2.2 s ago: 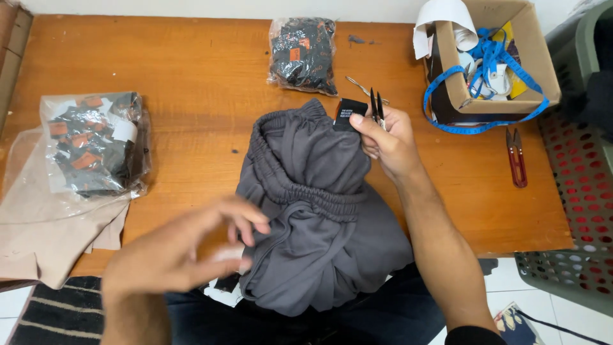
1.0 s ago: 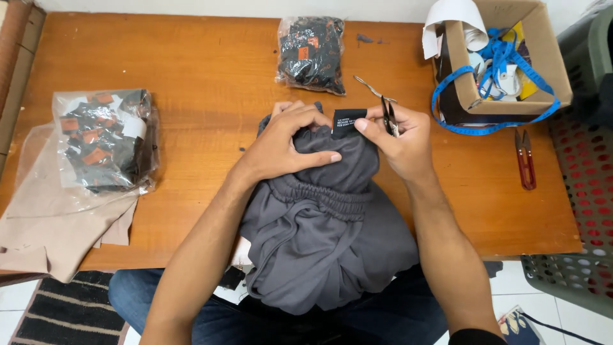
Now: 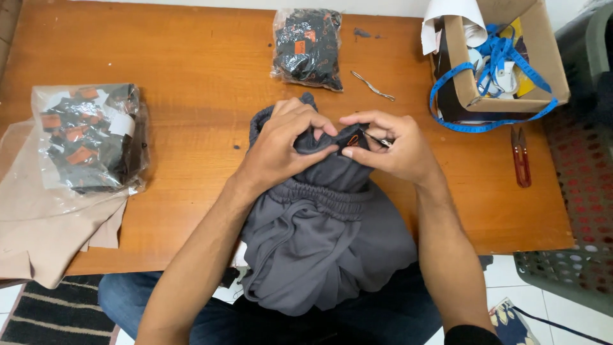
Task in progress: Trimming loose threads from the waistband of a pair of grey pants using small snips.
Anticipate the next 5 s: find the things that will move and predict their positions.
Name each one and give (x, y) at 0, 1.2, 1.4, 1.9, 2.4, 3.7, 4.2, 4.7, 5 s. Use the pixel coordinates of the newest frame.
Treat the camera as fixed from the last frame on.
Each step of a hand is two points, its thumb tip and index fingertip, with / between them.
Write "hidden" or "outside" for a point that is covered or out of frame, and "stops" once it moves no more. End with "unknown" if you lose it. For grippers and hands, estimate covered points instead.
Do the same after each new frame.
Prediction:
black and silver thread snips: (379, 141) (375, 132) (373, 131) (370, 130) (372, 129) (364, 149) (360, 147) stops
left hand: (335, 148)/(334, 133) (335, 139)/(335, 135) stops
right hand: (347, 153)/(345, 123) (351, 144)/(350, 131) (353, 140)/(349, 131) (350, 138)/(347, 131) (352, 140)/(349, 129) (358, 142)/(357, 138) stops

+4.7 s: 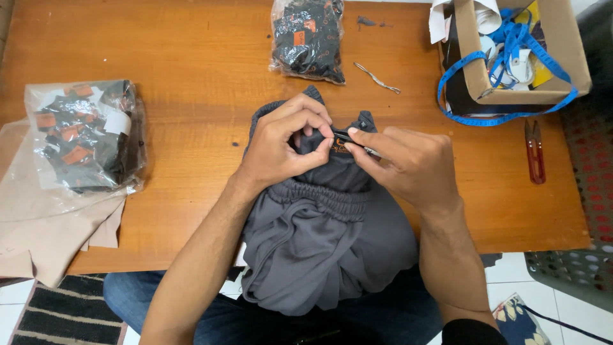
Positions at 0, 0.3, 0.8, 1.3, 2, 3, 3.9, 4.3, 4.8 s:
grey pants: (326, 209) (326, 209) (324, 209) (319, 212) (316, 191) (321, 202) (326, 208) stops
black and silver thread snips: (360, 144) (360, 144) (404, 122) (373, 130) (444, 91) (395, 109) hidden hidden hidden
left hand: (333, 136)/(329, 136) (333, 136)/(329, 136) (294, 103)/(292, 105) (247, 75)/(251, 81) (258, 92)/(246, 70) (336, 146)/(331, 92) (331, 131)/(324, 146) (332, 135)/(328, 131) (339, 135)/(340, 136)
right hand: (360, 138)/(355, 138) (358, 139)/(355, 139) (375, 120)/(391, 99) (338, 145)/(346, 127) (415, 100)/(425, 110) (388, 117)/(385, 99) (348, 143)/(348, 128) (354, 128)/(352, 127) (353, 125)/(353, 124)

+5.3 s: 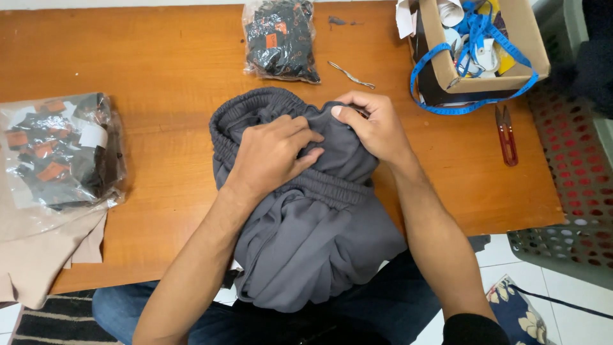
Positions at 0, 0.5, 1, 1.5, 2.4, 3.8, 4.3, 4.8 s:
grey pants: (306, 199) (307, 201) (306, 202) (306, 206) (294, 217) (291, 201) stops
left hand: (320, 147)/(315, 143) (317, 146)/(310, 149) (224, 328)/(248, 272) (261, 122)/(245, 120) (189, 107)/(177, 115) (276, 123)/(271, 118) stops
right hand: (336, 110)/(326, 109) (336, 105)/(327, 109) (336, 108)/(330, 114) (336, 129)/(331, 122) (388, 124)/(384, 103) (299, 148)/(296, 138) (288, 137)/(290, 127) (299, 136)/(298, 133)

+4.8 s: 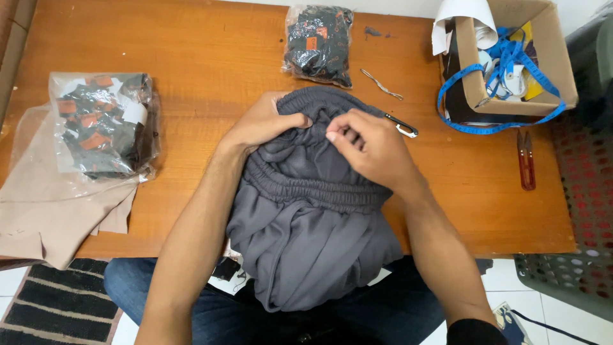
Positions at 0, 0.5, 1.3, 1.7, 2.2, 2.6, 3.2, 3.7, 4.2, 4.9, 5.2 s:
grey pants: (312, 199) (317, 201) (311, 204) (312, 204) (314, 203) (313, 207) (314, 216) (318, 211) stops
black and silver thread snips: (401, 126) (401, 126) (401, 126) (401, 126) (383, 116) (396, 118) (351, 130) (375, 111) (375, 111) (368, 132) (373, 130)
left hand: (311, 123)/(306, 117) (313, 119)/(312, 117) (315, 114)/(309, 113) (315, 115)/(311, 113) (314, 115)/(308, 103) (284, 160)/(294, 105) (297, 163)/(289, 114) (317, 147)/(319, 118) (314, 149)/(321, 115) (325, 150)/(327, 122) (326, 149)/(326, 121)
right hand: (332, 136)/(331, 132) (428, 77)/(436, 64) (301, 146)/(300, 150) (325, 132)/(325, 127) (394, 123)/(400, 114) (393, 124)/(397, 117) (329, 142)/(333, 139) (354, 123)/(358, 122) (355, 120)/(358, 123) (345, 133)/(354, 136) (336, 145)/(352, 118)

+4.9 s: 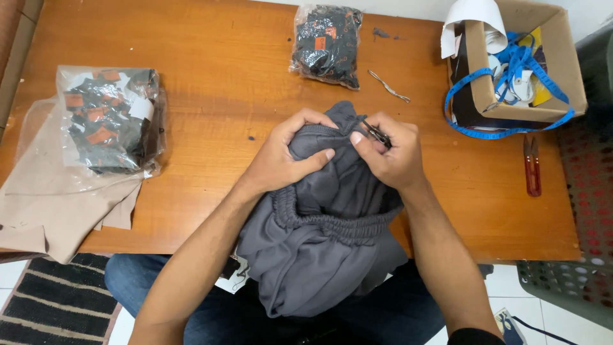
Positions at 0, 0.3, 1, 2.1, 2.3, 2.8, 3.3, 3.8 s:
black and silver thread snips: (376, 134) (382, 132) (380, 136) (374, 144) (370, 141) (364, 148) (381, 147) (357, 144)
left hand: (332, 151)/(335, 123) (334, 150)/(334, 122) (335, 150)/(339, 127) (332, 152)/(336, 131) (332, 146)/(335, 123) (320, 160)/(323, 158) stops
right hand: (353, 134)/(361, 137) (344, 146)/(361, 119) (365, 140)/(362, 115) (341, 145)/(343, 129) (342, 145)/(347, 132) (339, 155)/(342, 145) (354, 145)/(355, 123) (329, 146)/(333, 128)

